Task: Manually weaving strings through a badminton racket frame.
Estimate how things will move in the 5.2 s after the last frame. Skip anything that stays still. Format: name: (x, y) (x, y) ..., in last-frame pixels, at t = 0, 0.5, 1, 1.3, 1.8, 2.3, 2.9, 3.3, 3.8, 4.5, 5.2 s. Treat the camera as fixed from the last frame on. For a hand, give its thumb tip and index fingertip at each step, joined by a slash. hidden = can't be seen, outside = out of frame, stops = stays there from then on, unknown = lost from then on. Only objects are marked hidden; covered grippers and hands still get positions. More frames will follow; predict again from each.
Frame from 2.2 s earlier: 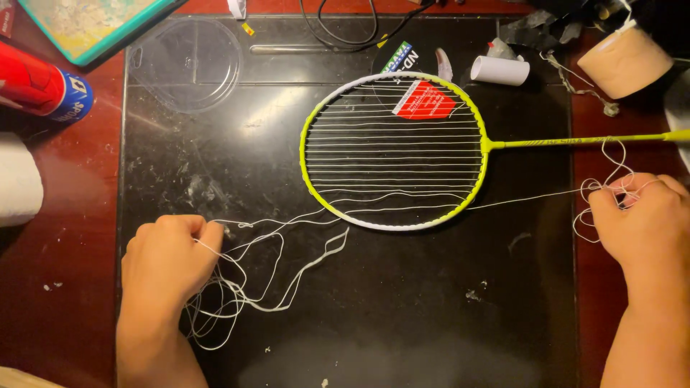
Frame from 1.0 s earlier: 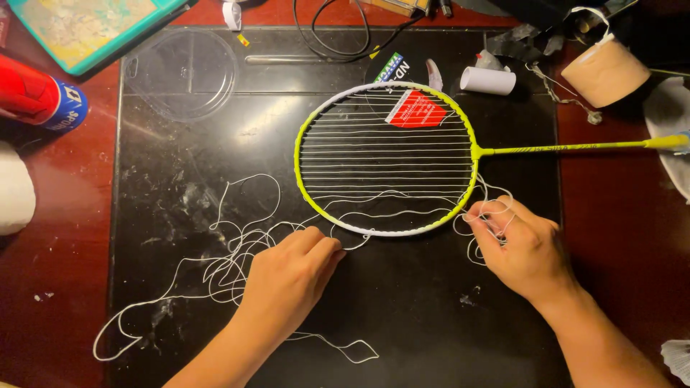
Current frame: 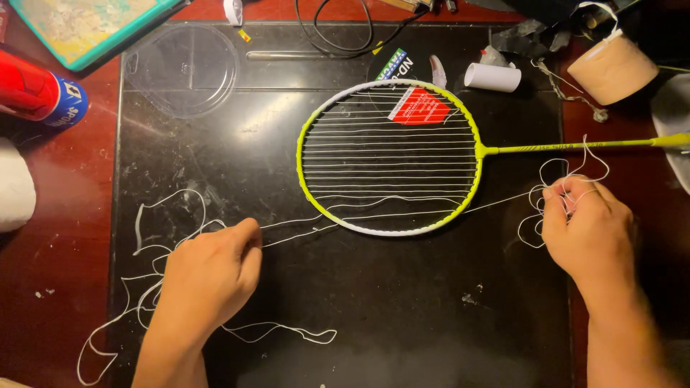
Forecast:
yellow and white badminton racket: (389, 157) (389, 157) (389, 157) (389, 157) (389, 157) (391, 162) (389, 165) stops
long white racket string: (318, 230) (318, 237) (330, 229) (332, 227) (330, 229) (329, 234) (328, 239) (330, 242) (345, 234) stops
left hand: (258, 245)/(255, 244) (262, 255)/(259, 247) (323, 271)/(318, 257) (335, 244)/(319, 239) (326, 240)/(321, 229) (290, 248)/(287, 244) (308, 257)/(299, 252) (304, 259)/(290, 255) (331, 258)/(328, 244) (329, 257)/(328, 246) (332, 253)/(333, 231)
right hand: (548, 192)/(556, 194) (552, 193)/(561, 198) (567, 199)/(576, 198) (567, 201)/(576, 202) (572, 198)/(582, 201) (575, 197)/(583, 203) (587, 194)/(594, 204) (591, 194)/(595, 200) (644, 192)/(651, 199) (473, 241)/(482, 218) (467, 231)/(472, 221)

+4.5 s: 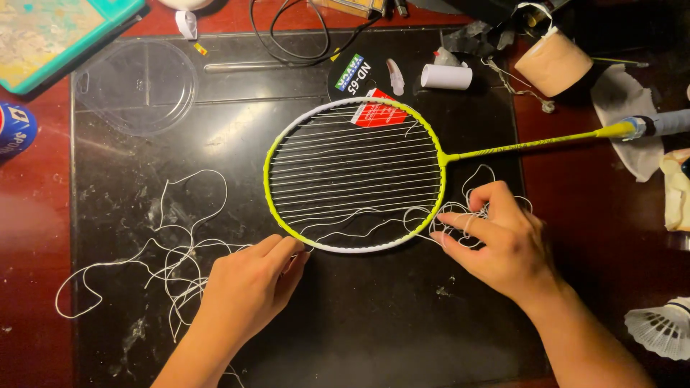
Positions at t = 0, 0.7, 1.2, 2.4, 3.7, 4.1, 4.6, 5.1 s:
long white racket string: (321, 238) (319, 235) (320, 240) (321, 239) (302, 256) (291, 263) (288, 238) (292, 248)
left hand: (301, 264)/(299, 253) (304, 260)/(303, 238) (304, 258)/(304, 237) (302, 265)/(306, 237) (243, 230)/(220, 214) (285, 297)/(270, 266) (202, 240)/(186, 248) (233, 246)/(210, 225)
right hand: (441, 236)/(447, 213) (435, 228)/(438, 218) (458, 219)/(465, 216) (546, 183)/(558, 172) (438, 226)/(446, 218) (442, 224)/(450, 218) (459, 218)/(466, 210) (457, 219)/(466, 214)

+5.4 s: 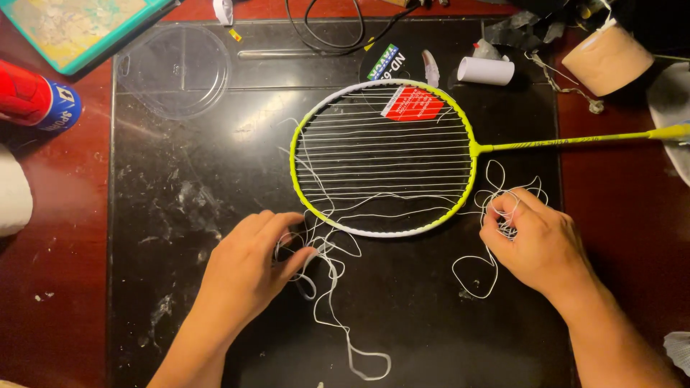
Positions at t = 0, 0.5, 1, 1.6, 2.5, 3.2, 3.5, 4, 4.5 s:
long white racket string: (320, 242) (305, 238) (342, 224) (316, 240) (314, 236) (314, 245) (310, 240) (303, 240) (337, 224)
left hand: (311, 252)/(298, 220) (118, 206)/(104, 207) (328, 259)/(332, 199) (298, 263)/(298, 251) (298, 244)/(295, 235) (293, 251)/(279, 249) (263, 254)/(256, 253) (221, 245)/(211, 234) (321, 257)/(327, 236)
right hand: (487, 220)/(495, 216) (492, 217)/(502, 213) stops

